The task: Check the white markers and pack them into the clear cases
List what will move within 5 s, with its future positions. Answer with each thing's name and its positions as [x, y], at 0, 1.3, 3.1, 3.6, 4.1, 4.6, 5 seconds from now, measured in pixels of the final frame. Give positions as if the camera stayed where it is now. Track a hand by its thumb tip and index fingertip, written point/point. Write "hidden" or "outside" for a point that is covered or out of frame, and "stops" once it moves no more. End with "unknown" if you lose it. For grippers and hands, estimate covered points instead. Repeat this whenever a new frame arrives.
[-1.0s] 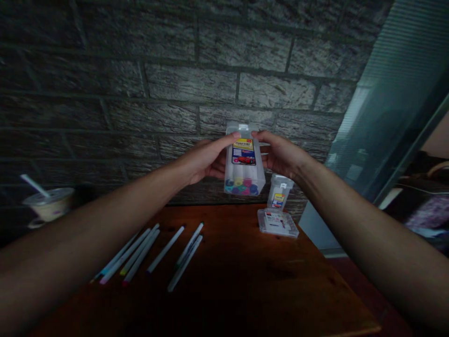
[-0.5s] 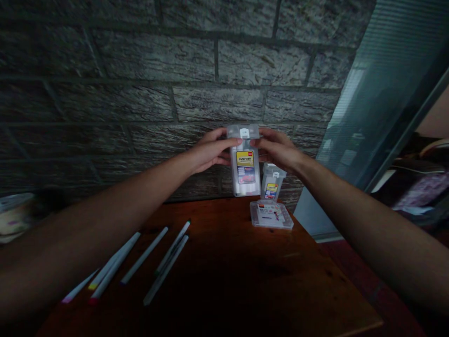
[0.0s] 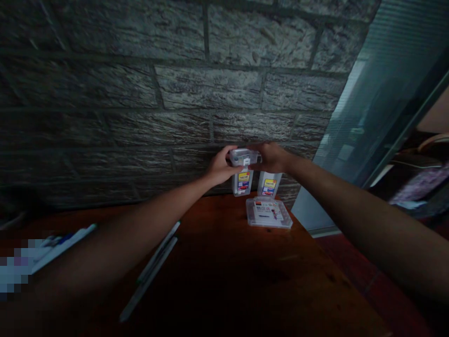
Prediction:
clear case filled with markers: [243, 172] [245, 179] [213, 180] stops
empty clear marker case: [269, 183] [269, 178] [136, 269] [94, 267] [116, 272] [114, 272] [120, 271]
left hand: [242, 169]/[238, 149] [246, 180]/[239, 156] [177, 288]/[193, 235] [156, 252]/[169, 230] [171, 262]/[181, 232] stops
right hand: [251, 167]/[246, 153] [268, 175]/[261, 151] [208, 207]/[222, 180] [174, 228]/[185, 193] [177, 221]/[166, 202] [171, 225]/[163, 212] [171, 225]/[165, 214]

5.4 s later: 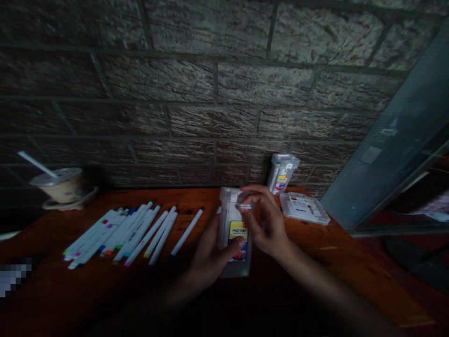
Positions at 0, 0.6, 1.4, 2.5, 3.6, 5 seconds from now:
empty clear marker case: [236, 232] [234, 231] [232, 235] [244, 238] [258, 212] [252, 240]
left hand: [245, 235]/[238, 217] [243, 238]/[240, 214] [238, 244]/[234, 214] [247, 271]/[244, 231] [236, 230]/[223, 222] [250, 220]/[263, 218]
right hand: [242, 208]/[241, 203] [248, 208]/[258, 174] [243, 240]/[236, 205] [275, 215]/[256, 214] [290, 178]/[273, 196] [257, 265]/[257, 259]

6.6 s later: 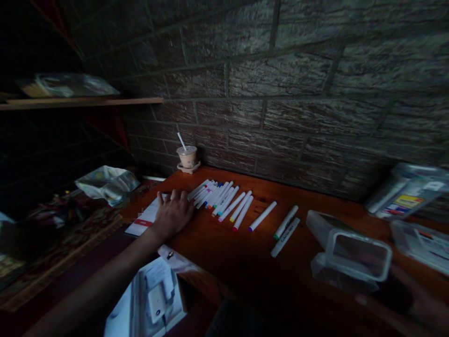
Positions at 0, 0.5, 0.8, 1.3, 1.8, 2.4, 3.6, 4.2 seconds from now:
white marker with purple ends: [263, 215] [263, 215] [263, 215] [263, 215] [263, 215] [273, 209] [373, 198] [369, 197]
left hand: [191, 203]/[188, 198] [208, 192]/[203, 190] [278, 185]/[275, 191] [279, 199]/[279, 202] [274, 207]/[267, 207] [269, 211]/[265, 212] [324, 200]/[321, 195] [316, 198]/[316, 195]

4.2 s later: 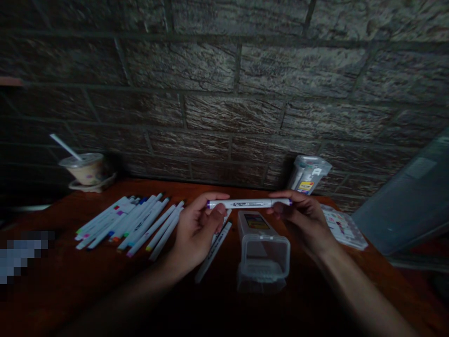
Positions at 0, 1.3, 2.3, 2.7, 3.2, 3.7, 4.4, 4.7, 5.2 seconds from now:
left hand: [225, 204]/[228, 199] [229, 206]/[229, 203] [233, 206]/[230, 203] [221, 196]/[227, 195] [228, 200]/[227, 200] [219, 193]/[223, 193] [215, 192]/[223, 190] [216, 191]/[225, 189] [232, 205]/[230, 199]
right hand: [272, 206]/[270, 195] [268, 211]/[267, 198] [265, 209]/[266, 200] [271, 198]/[267, 200] [268, 201]/[266, 197] [275, 198]/[271, 196] [283, 192]/[271, 190] [280, 192]/[271, 188] [265, 207]/[270, 199]

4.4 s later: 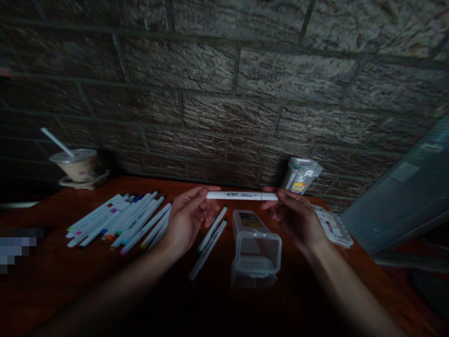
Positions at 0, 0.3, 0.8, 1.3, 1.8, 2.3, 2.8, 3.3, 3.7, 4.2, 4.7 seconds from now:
white marker with purple ends: [241, 196] [241, 194] [243, 200] [244, 201] [242, 199] [241, 196] [241, 195] [243, 197] [245, 199] [243, 205] [244, 204]
left hand: [212, 191]/[219, 188] [213, 189]/[221, 188] [228, 203]/[226, 198] [227, 202]/[226, 197] [218, 195]/[222, 192] [209, 190]/[219, 185] [208, 189]/[219, 185] [213, 191]/[221, 189] [227, 200]/[225, 195] [231, 205]/[224, 201] [231, 205]/[225, 203]
right hand: [277, 191]/[266, 189] [274, 191]/[266, 187] [260, 206]/[265, 198] [261, 203]/[264, 199] [268, 197]/[264, 192] [276, 193]/[266, 189] [278, 193]/[267, 187] [274, 195]/[269, 190] [267, 201]/[269, 197] [258, 208]/[266, 203] [258, 208]/[265, 202]

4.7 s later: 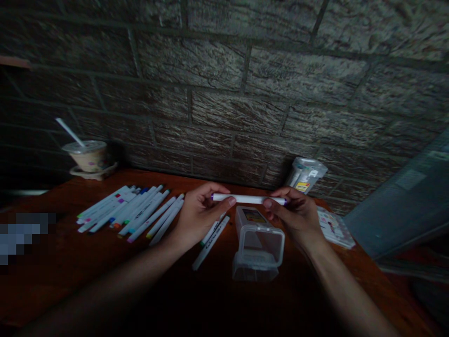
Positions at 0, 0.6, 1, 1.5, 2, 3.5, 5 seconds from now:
white marker with purple ends: [249, 199] [248, 194] [247, 191] [247, 190] [248, 189] [248, 196] [247, 193]
left hand: [236, 199]/[230, 197] [227, 189]/[230, 187] [220, 184]/[227, 183] [219, 182]/[227, 181] [216, 182]/[226, 181] [233, 196]/[232, 193] [222, 187]/[227, 183]
right hand: [263, 203]/[270, 198] [272, 196]/[272, 195] [277, 191]/[272, 188] [280, 190]/[271, 187] [283, 187]/[273, 186] [265, 199]/[267, 195] [276, 194]/[268, 188]

